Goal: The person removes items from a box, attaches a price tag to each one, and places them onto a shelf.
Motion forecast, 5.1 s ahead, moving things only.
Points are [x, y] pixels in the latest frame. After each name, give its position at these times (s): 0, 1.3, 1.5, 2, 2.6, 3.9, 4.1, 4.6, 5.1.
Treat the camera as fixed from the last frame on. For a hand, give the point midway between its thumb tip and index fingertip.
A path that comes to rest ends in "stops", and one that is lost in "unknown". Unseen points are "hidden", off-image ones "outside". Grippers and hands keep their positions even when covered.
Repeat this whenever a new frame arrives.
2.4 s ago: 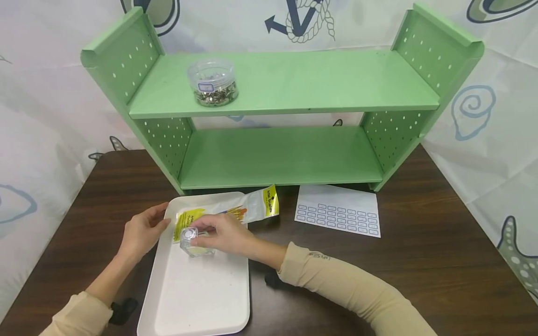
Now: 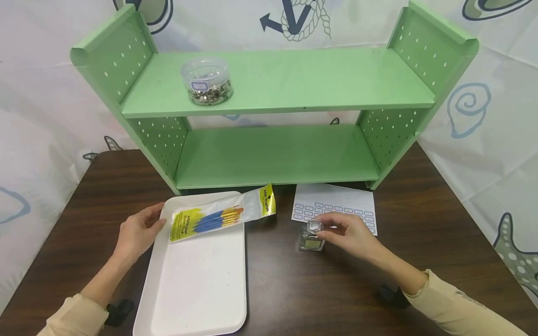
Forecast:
left hand: [157, 212] [158, 212] [158, 212] [158, 212] [156, 202] [286, 207] [284, 209] [285, 211] [291, 211]
right hand: [309, 229] [312, 231] [323, 216] [364, 201] stops

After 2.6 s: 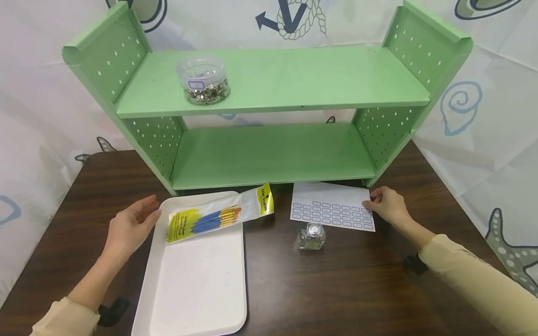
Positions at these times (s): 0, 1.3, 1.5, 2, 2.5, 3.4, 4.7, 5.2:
white sheet of price labels: [332, 206] [333, 210] [332, 210] [334, 210] [336, 209] [328, 193] [318, 192] [317, 194]
small blue-bordered price sticker: [317, 203] [320, 213] [319, 213] [320, 213] [321, 212] [312, 194] [303, 196] [303, 196]
left hand: [152, 203] [284, 206] [282, 208] [283, 211] [289, 211] [283, 201] [293, 193] [292, 197]
right hand: [362, 200] [360, 200] [360, 200] [361, 200] [363, 200] [358, 191] [349, 188] [347, 187]

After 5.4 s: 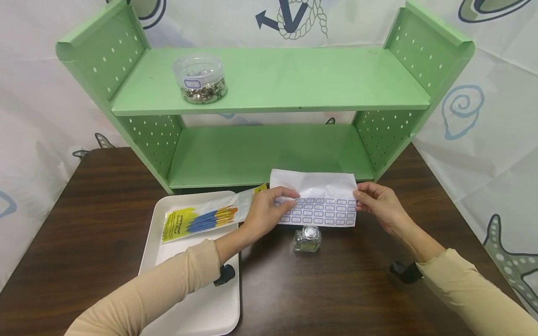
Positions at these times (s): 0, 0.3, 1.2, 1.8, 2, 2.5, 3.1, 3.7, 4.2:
white sheet of price labels: [314, 198] [313, 199] [322, 209] stops
small blue-bordered price sticker: [299, 200] [298, 202] [294, 200] [292, 204] [290, 207] [298, 210] [307, 230] [309, 249] [310, 248]
left hand: [290, 200] [289, 201] [283, 202] [280, 207] [280, 209] [286, 211] [294, 230] [296, 250] [296, 249]
right hand: [345, 192] [345, 194] [353, 200] [355, 203] [356, 203] [323, 204] [307, 230] [307, 248] [309, 249]

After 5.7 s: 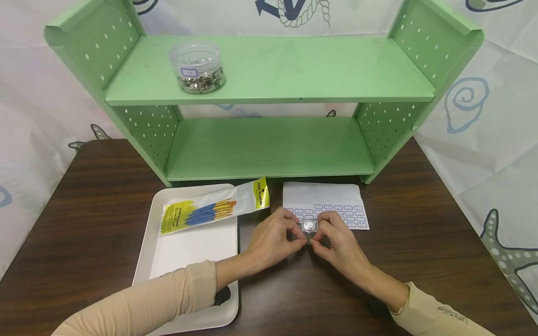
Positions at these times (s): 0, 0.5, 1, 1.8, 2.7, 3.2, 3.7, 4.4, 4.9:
glass perfume bottle: [308, 232] [308, 232] [308, 233] [308, 232] [305, 232] [305, 232] [305, 233] [306, 234] [307, 206]
small blue-bordered price sticker: [308, 241] [309, 240] [308, 238] [307, 237] hidden hidden hidden hidden [313, 208]
left hand: [297, 242] [297, 242] [296, 242] [293, 238] [247, 183] [143, 128] [126, 133] [135, 135] [135, 135]
right hand: [309, 241] [310, 239] [306, 232] [306, 233] [306, 232] [306, 232] [305, 233] [305, 234] [311, 207]

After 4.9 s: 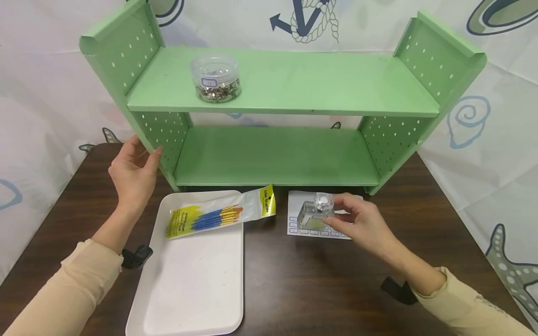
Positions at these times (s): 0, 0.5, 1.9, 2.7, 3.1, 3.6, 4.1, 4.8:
glass perfume bottle: [315, 213] [326, 98] [304, 72] stops
small blue-bordered price sticker: [320, 216] [334, 99] [306, 66] stops
left hand: [150, 139] [150, 140] [150, 141] [151, 141] [150, 141] [150, 140] [153, 149] [158, 198]
right hand: [318, 214] [332, 105] [303, 64] [304, 64] [322, 61] [346, 86] [327, 133] [284, 175]

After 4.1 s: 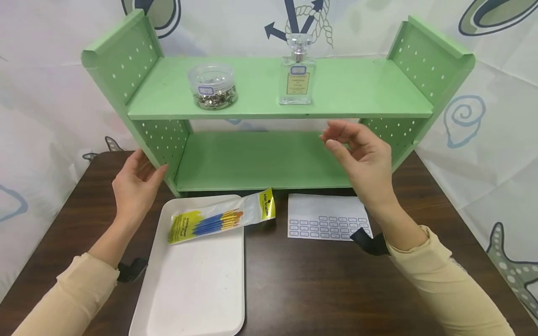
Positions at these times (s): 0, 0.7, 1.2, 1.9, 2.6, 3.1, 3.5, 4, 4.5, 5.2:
yellow and clear pack of paintbrushes: [222, 218] [222, 218] [222, 218] [222, 218] [232, 222] [254, 234] [277, 244] [303, 253] [309, 259] [311, 258]
left hand: [153, 155] [159, 203] [159, 210] stops
right hand: [321, 135] [281, 178] [265, 202] [256, 218] [263, 224] [290, 247] [319, 262] [342, 271] [349, 272] [346, 259]

